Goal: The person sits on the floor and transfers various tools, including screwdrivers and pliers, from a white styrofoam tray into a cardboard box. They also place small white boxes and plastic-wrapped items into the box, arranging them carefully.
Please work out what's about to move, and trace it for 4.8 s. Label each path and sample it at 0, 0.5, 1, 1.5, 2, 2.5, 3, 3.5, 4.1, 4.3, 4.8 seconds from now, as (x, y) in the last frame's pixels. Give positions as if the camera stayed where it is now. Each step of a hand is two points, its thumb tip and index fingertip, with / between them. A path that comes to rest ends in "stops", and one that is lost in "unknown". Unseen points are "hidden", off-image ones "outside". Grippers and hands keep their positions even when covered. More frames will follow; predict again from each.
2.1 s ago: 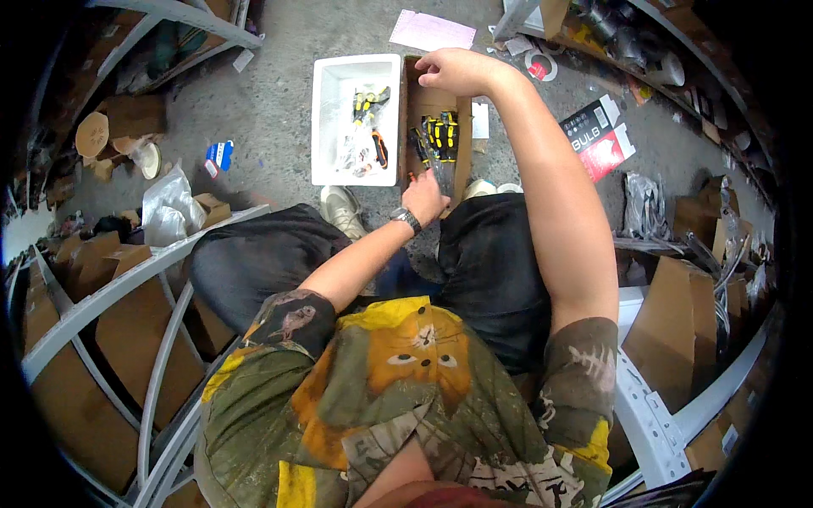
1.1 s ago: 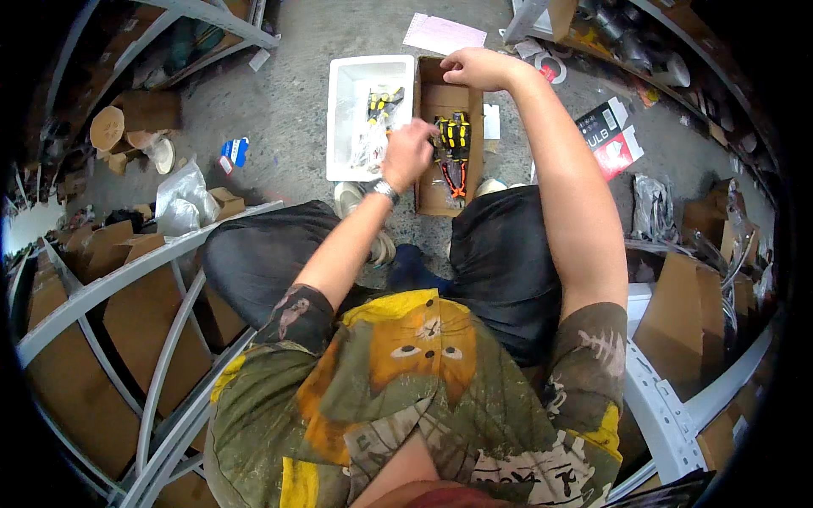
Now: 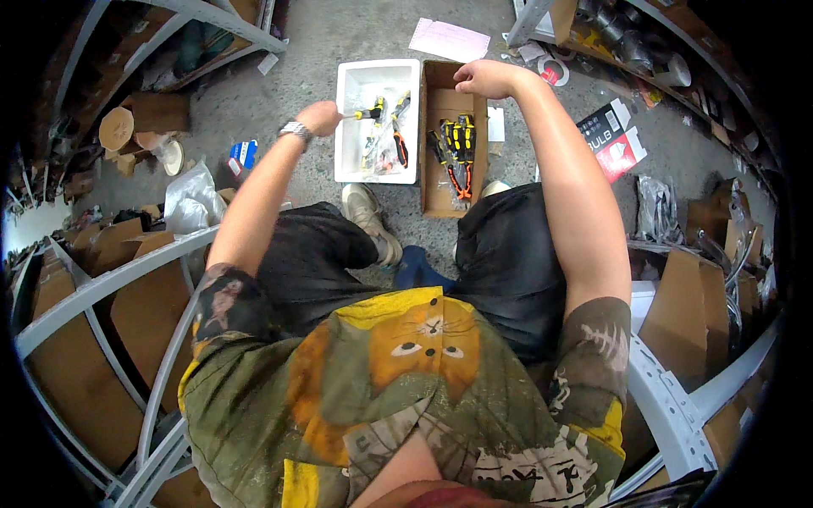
yellow and black screwdriver: (365, 114) (414, 65) (436, 102) (440, 130) (435, 141) stops
yellow and black screwdriver: (401, 104) (401, 104) (401, 104) (401, 104) (401, 104) (401, 104) (401, 104) (396, 102) (373, 90) (386, 69) (469, 126)
left hand: (341, 117)/(330, 120) (379, 113)/(384, 119) (449, 128)/(449, 131) (441, 153)/(436, 151) (446, 160)/(439, 159) (451, 142)/(461, 145) (372, 137)/(369, 135) (369, 128)/(369, 131) (300, 95)/(307, 94) (279, 71)/(283, 70) (488, 133)/(471, 111)
right hand: (460, 89)/(457, 79) (421, 27)/(414, 33) (426, 61)/(436, 37) (437, 79)/(434, 69) (439, 84)/(436, 74) (445, 83)/(443, 72) (445, 93)/(442, 86) (455, 98)/(453, 90) (395, 110)/(375, 72) (396, 82)/(397, 59) (478, 122)/(492, 111)

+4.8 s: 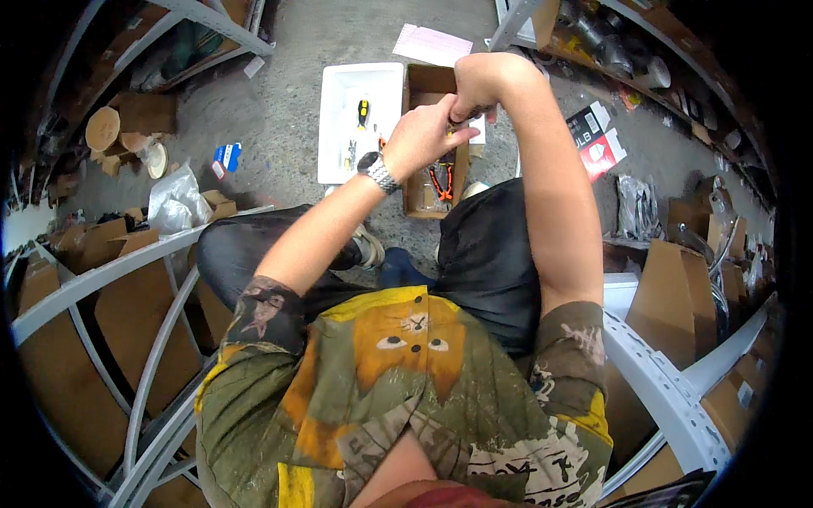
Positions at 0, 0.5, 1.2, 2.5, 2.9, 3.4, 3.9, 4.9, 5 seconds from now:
yellow and black screwdriver: (455, 122) (438, 135) (433, 141) stops
yellow and black screwdriver: (362, 114) (362, 114) (362, 114) (356, 99) (392, 87) (388, 48) (407, 83) (434, 117) (441, 116)
left hand: (473, 131)/(456, 110) (440, 147)/(430, 146) (388, 106)/(395, 109) (295, 85)/(291, 85) (365, 10)/outside (404, 58)/(378, 40) (383, 33)/(378, 48) (435, 146)/(430, 150) (437, 141)/(433, 142)
right hand: (463, 120)/(477, 110) (431, 85)/(434, 74) (440, 86)/(443, 74) (364, 113)/(355, 74) (381, 53)/(376, 53) (391, 31)/(382, 25) (398, 80)/(403, 84) (440, 69)/(452, 65) (439, 75)/(447, 68)

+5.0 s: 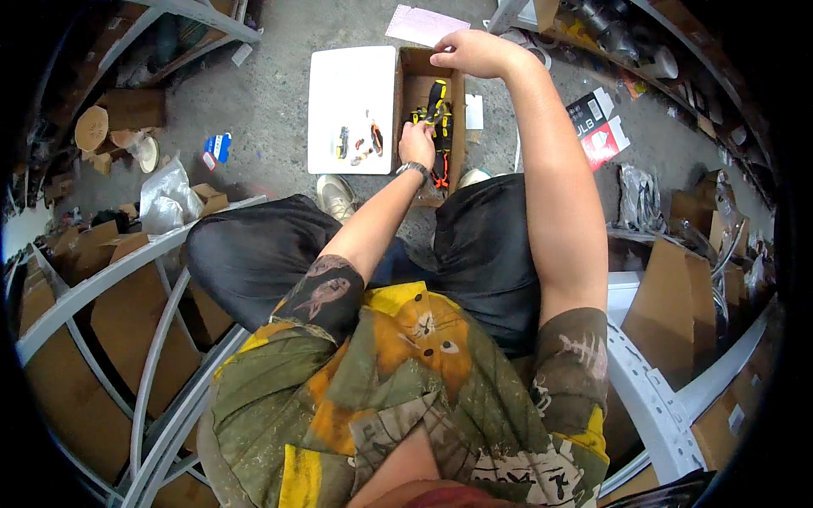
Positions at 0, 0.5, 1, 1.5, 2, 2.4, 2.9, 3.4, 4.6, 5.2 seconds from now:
yellow and black screwdriver: (434, 102) (416, 126) (417, 125) (417, 125) (417, 125) (417, 125) (417, 125) (417, 125) (417, 125) hidden
orange and black pliers: (375, 137) (375, 137) (375, 137) (376, 140) (335, 83) (406, 81) (427, 158) (425, 167) stops
plastic-wrapped yellow and black screwdriver: (342, 141) (342, 141) (342, 141) (342, 141) (342, 141) (342, 141) (342, 141) (342, 141) (335, 118) (309, 83)
left hand: (430, 127)/(426, 129) (430, 159)/(406, 150) (362, 80)/(362, 83) (371, 155)/(355, 156) (324, 99)/(329, 101) (412, 101)/(405, 92) (431, 173)/(421, 168) (435, 188)/(432, 183) (345, 121)/(326, 127) (322, 61)/(300, 82)
right hand: (431, 60)/(440, 53) (430, 67)/(435, 55) (439, 63)/(443, 54) (433, 74)/(436, 64) (362, 71)/(373, 54) (404, 65)/(393, 52) (423, 84)/(424, 65) (425, 82)/(427, 65) (433, 83)/(432, 69) (310, 103)/(304, 50)

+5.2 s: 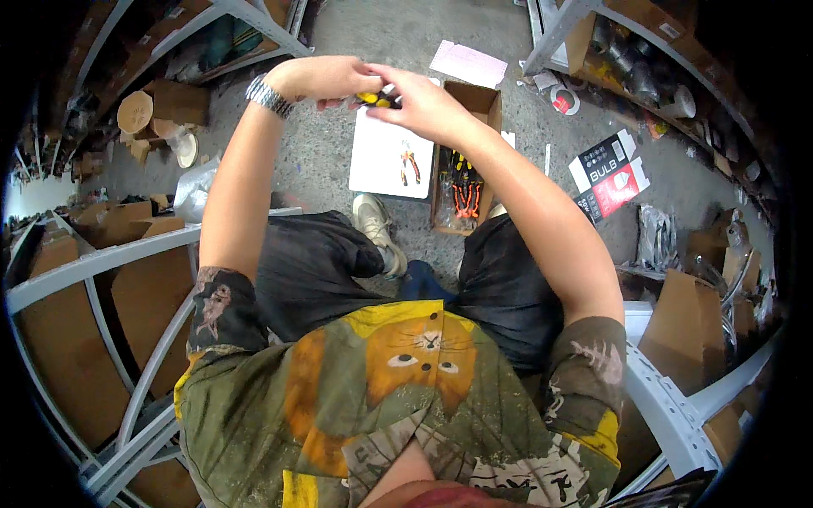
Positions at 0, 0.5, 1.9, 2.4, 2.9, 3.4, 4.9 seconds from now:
plastic-wrapped yellow and black screwdriver: (376, 99) (451, 53) (460, 158) (457, 153) (452, 145) (455, 145) hidden
orange and black pliers: (409, 166) (409, 166) (409, 166) (409, 166) (409, 168) (413, 163) (467, 157)
left hand: (385, 83)/(361, 99) (449, 88)/(435, 60) (452, 176)/(449, 170) (454, 161)/(452, 163) (411, 180)/(402, 181) (415, 173)/(410, 180) (470, 167)/(461, 129)
right hand: (371, 118)/(369, 71) (447, 55)/(456, 22) (469, 108)/(469, 83) (453, 142)/(452, 123) (456, 132)/(458, 121) (455, 134)/(456, 121) (458, 143)/(467, 154)

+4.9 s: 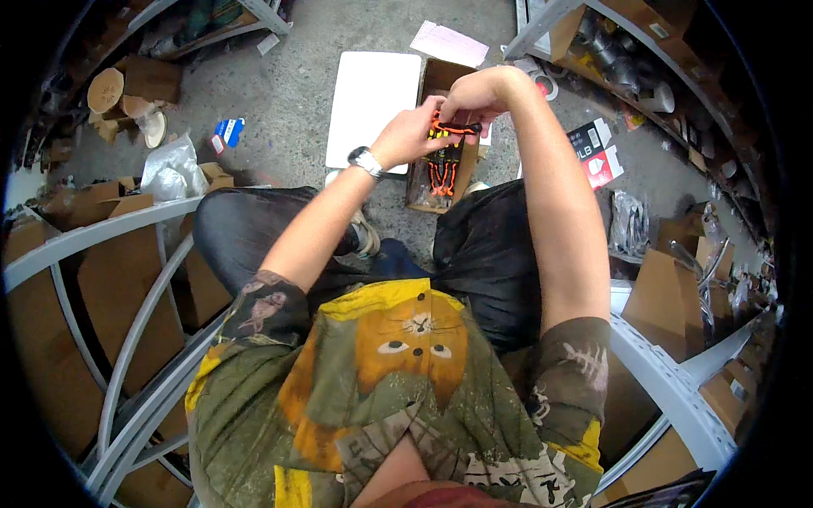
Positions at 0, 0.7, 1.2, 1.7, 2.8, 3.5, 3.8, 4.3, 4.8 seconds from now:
orange and black pliers: (451, 130) (436, 179) (447, 173) (450, 168) (442, 158) stops
crumpled clear plastic wrap: hidden hidden hidden hidden (446, 48) (461, 82) (477, 44) (496, 73) (522, 70)
left hand: (451, 142)/(444, 104) (363, 160)/(369, 173) (369, 144)/(357, 151) (383, 126)/(387, 94) (378, 79)/(375, 70) (371, 94)/(372, 89) (432, 79)/(436, 76) (439, 96)/(441, 80) (414, 152)/(406, 132)
right hand: (442, 116)/(450, 127) (433, 158)/(439, 158) (428, 174)/(430, 173) (428, 164)/(439, 161) (443, 53)/(443, 61) (445, 115)/(451, 118) (453, 87)/(454, 90) (481, 70)/(475, 54) (458, 135)/(461, 146)

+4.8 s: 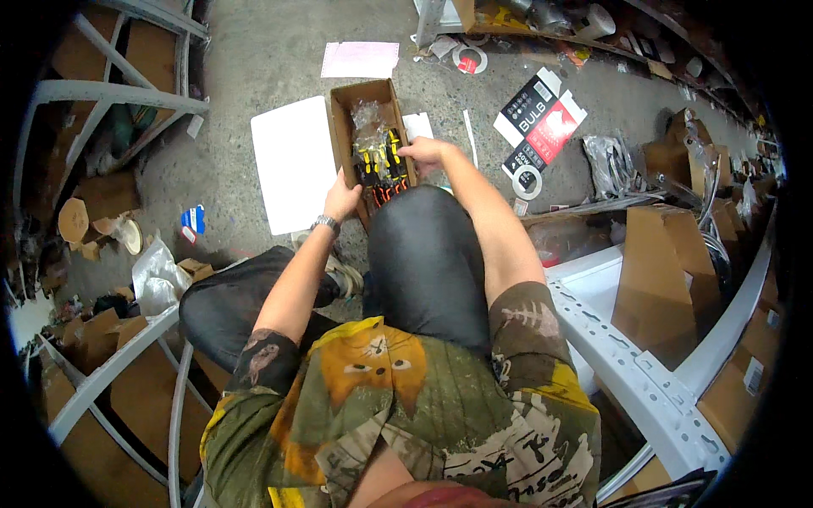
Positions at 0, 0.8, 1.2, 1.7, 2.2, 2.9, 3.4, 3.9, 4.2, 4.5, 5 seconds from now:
long open cardboard box: (375, 150) (382, 126) (384, 61) (443, 49) (525, 50) (606, 113) (594, 114) (611, 144) (601, 128) (602, 160) (623, 198)
left hand: (359, 184)/(345, 167) (346, 150)/(341, 136) (326, 59)/(316, 53) outside outside outside (389, 1)/outside (361, 30)/(419, 31) (378, 21)/(413, 20) (413, 5)/(448, 21) (526, 51)/(540, 72)
right hand: (394, 152)/(405, 158) (410, 121)/(413, 133) (418, 65)/(422, 80) (450, 61)/(439, 86) (522, 124)/(528, 106) (555, 128)/(522, 75) (578, 138)/(546, 82) (578, 143)/(555, 84) (533, 156)/(511, 123) (528, 169)/(513, 151) (540, 239)/(541, 188)

